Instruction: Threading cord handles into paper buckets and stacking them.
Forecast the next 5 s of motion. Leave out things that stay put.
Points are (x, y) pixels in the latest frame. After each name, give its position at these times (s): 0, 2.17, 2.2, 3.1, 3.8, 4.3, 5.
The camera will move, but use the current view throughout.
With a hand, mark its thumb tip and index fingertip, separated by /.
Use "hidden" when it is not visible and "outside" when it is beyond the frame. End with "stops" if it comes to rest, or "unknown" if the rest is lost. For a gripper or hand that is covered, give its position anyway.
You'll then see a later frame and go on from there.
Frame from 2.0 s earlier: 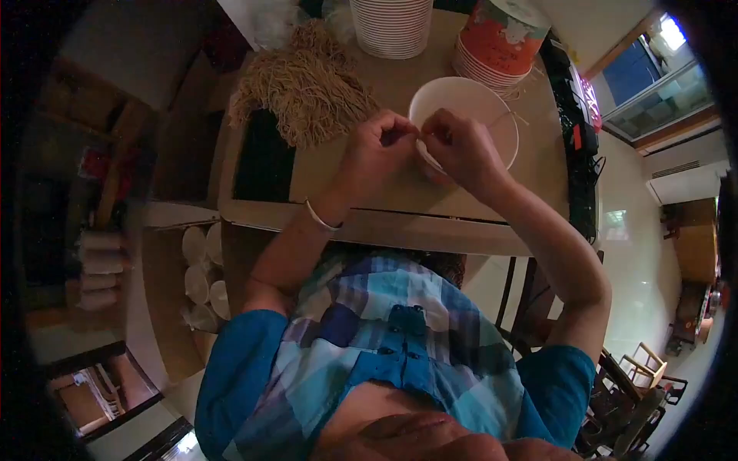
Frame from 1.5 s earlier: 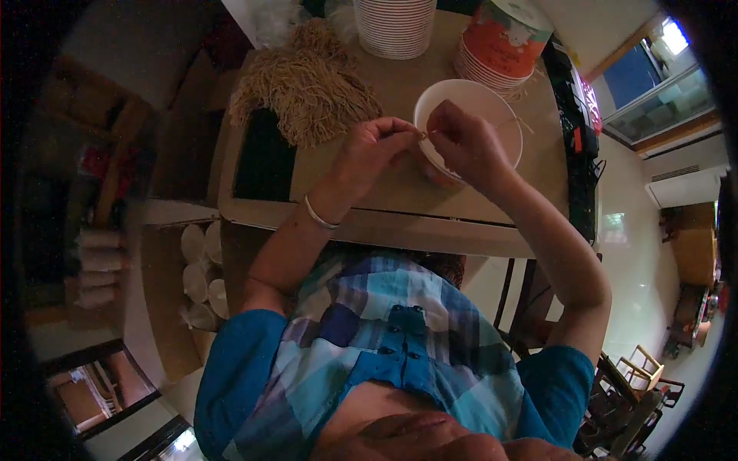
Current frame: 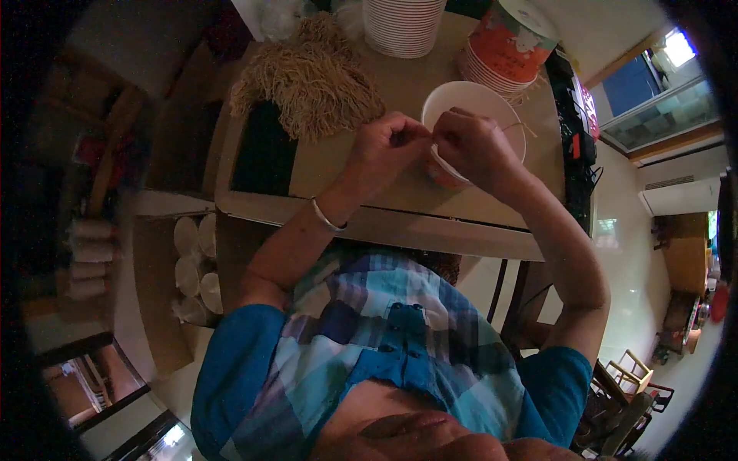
tan cord handle: (434, 136) (436, 129) (436, 129) (442, 128) (441, 129) (452, 139) (443, 141)
right hand: (439, 143)/(443, 138) (443, 135)/(445, 127) (441, 138)/(444, 127) (440, 138)/(439, 122) (450, 126)/(450, 121) (456, 110)/(452, 108) (452, 126)/(447, 120)

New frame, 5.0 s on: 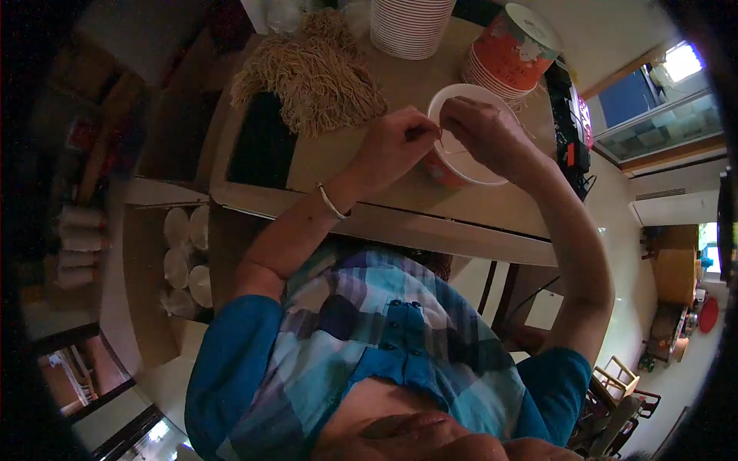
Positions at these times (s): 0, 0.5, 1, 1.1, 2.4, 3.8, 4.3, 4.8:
orange printed paper bucket: (473, 136) (473, 136) (473, 136) (473, 136) (473, 136) (469, 136) (479, 149) (476, 165)
tan cord handle: (445, 143) (445, 135) (445, 133) (443, 135) (434, 133) (444, 114) (470, 102) (519, 136)
left hand: (434, 136)/(434, 133) (432, 139)/(434, 136) (434, 139)/(433, 135) (432, 139)/(432, 133) (423, 147)/(420, 139) (426, 139)/(425, 134) (430, 145)/(425, 138) (427, 138)/(420, 134)
right hand: (454, 129)/(450, 123) (450, 129)/(449, 125) (452, 142)/(446, 135) (454, 135)/(449, 136) (442, 126)/(444, 116) (459, 95)/(455, 76) (486, 91)/(478, 78) (506, 103)/(501, 107)

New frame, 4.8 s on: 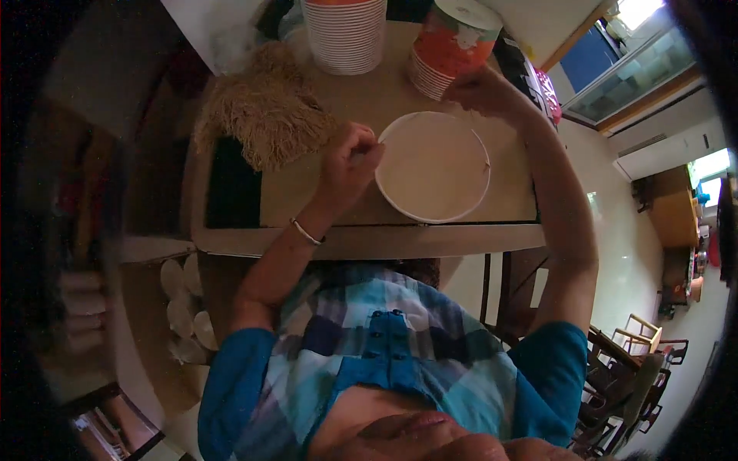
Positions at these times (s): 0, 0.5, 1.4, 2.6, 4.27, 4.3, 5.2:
orange printed paper bucket: (432, 167) (435, 170) (423, 152) (442, 148) outside outside (462, 16)
tan cord handle: (470, 127) (484, 161) (476, 141) (489, 150) hidden hidden hidden
left hand: (380, 151)/(372, 148) (381, 141)/(383, 145) (378, 127)/(377, 129) (404, 122)/(402, 114) (434, 2)/outside (433, 5)/outside (418, 30)/(417, 18)
right hand: (453, 96)/(451, 101) (443, 126)/(434, 128) (465, 149)/(486, 138) (484, 151)/(489, 158) (507, 35)/(511, 34) (507, 36)/(511, 35) (493, 54)/(495, 48)

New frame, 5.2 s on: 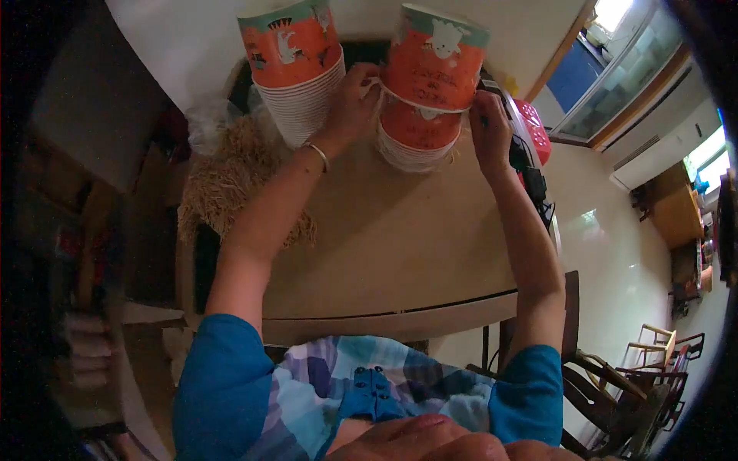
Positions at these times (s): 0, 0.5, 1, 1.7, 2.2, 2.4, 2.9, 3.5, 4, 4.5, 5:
orange printed paper bucket: (435, 60) (432, 68) (434, 81) (430, 88) (429, 89) (430, 90) stops
left hand: (381, 86)/(379, 70) (377, 91)/(377, 74) (374, 94)/(379, 83) (370, 99)/(375, 92) (369, 99)/(374, 92) (372, 98)/(375, 91) (372, 106)/(373, 101) (377, 108)/(375, 103) (372, 104)/(373, 96) (383, 109)/(383, 86) (382, 107)/(381, 84)
right hand: (475, 105)/(477, 97) (472, 112)/(473, 104) (468, 119)/(469, 114) (465, 123)/(471, 118) (463, 121)/(461, 126) (464, 123)/(463, 128) (463, 122)/(462, 124) (462, 128)/(463, 132) (478, 125)/(478, 123) (461, 124)/(463, 113) (462, 123)/(462, 113)

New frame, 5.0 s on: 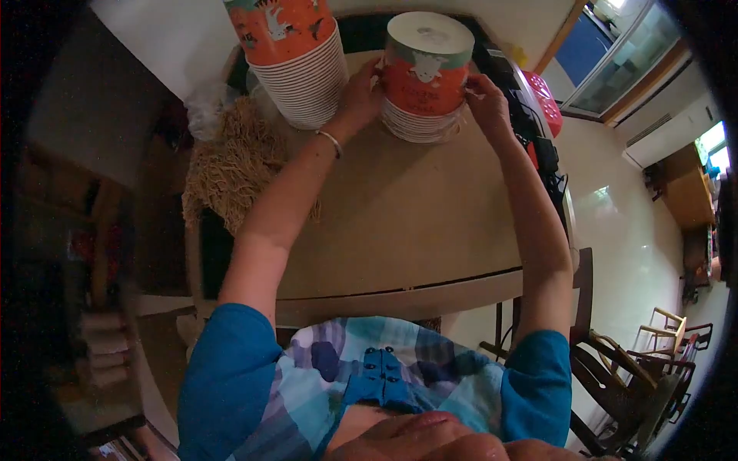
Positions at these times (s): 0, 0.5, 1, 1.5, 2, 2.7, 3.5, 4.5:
orange printed paper bucket: (283, 27) (283, 27) (283, 27) (283, 27) (283, 27) (283, 15) outside (353, 179)
left hand: (382, 80)/(379, 57) (371, 116)/(372, 97) (371, 171)/(376, 151) (280, 249)/(278, 240) (239, 74)/(214, 47) (263, 13)/(251, 2) outside (353, 247)/(353, 225)
right hand: (465, 93)/(465, 83) (465, 112)/(468, 101) (452, 137)/(452, 125) (364, 233)/(362, 228) (321, 137)/(329, 111) (292, 6)/outside outside (402, 199)/(400, 158)

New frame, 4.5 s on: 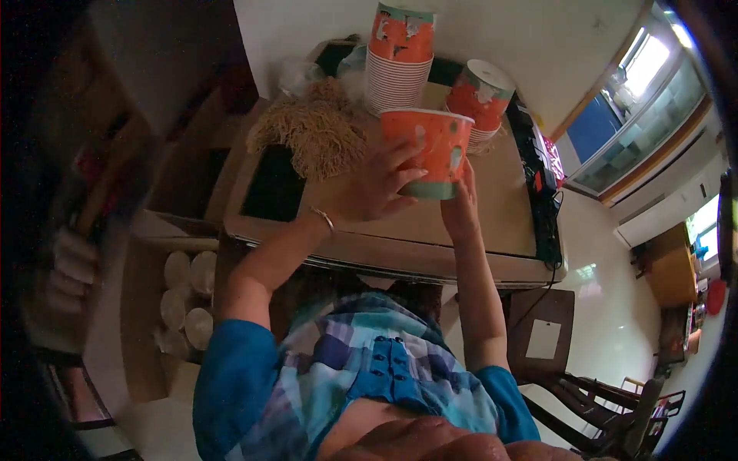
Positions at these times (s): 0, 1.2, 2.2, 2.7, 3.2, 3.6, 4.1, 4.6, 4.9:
tan cord handle: hidden hidden hidden hidden (338, 185) (362, 200) (380, 200) (400, 192) (410, 190)
left hand: (410, 203)/(425, 177) (374, 160)/(396, 143) (317, 151)/(318, 143) (330, 151)/(333, 147) (336, 187)/(336, 183) (360, 209)/(358, 201) (378, 205)/(376, 200) (401, 199)/(397, 195) (406, 189)/(403, 186)
right hand: (457, 175)/(457, 152) (463, 169)/(461, 165) (394, 244)/(389, 233) (371, 246)/(367, 237) (349, 219)/(348, 219) (371, 203)/(365, 196) (387, 210)/(385, 192) (399, 212)/(407, 189) (411, 205)/(415, 198)

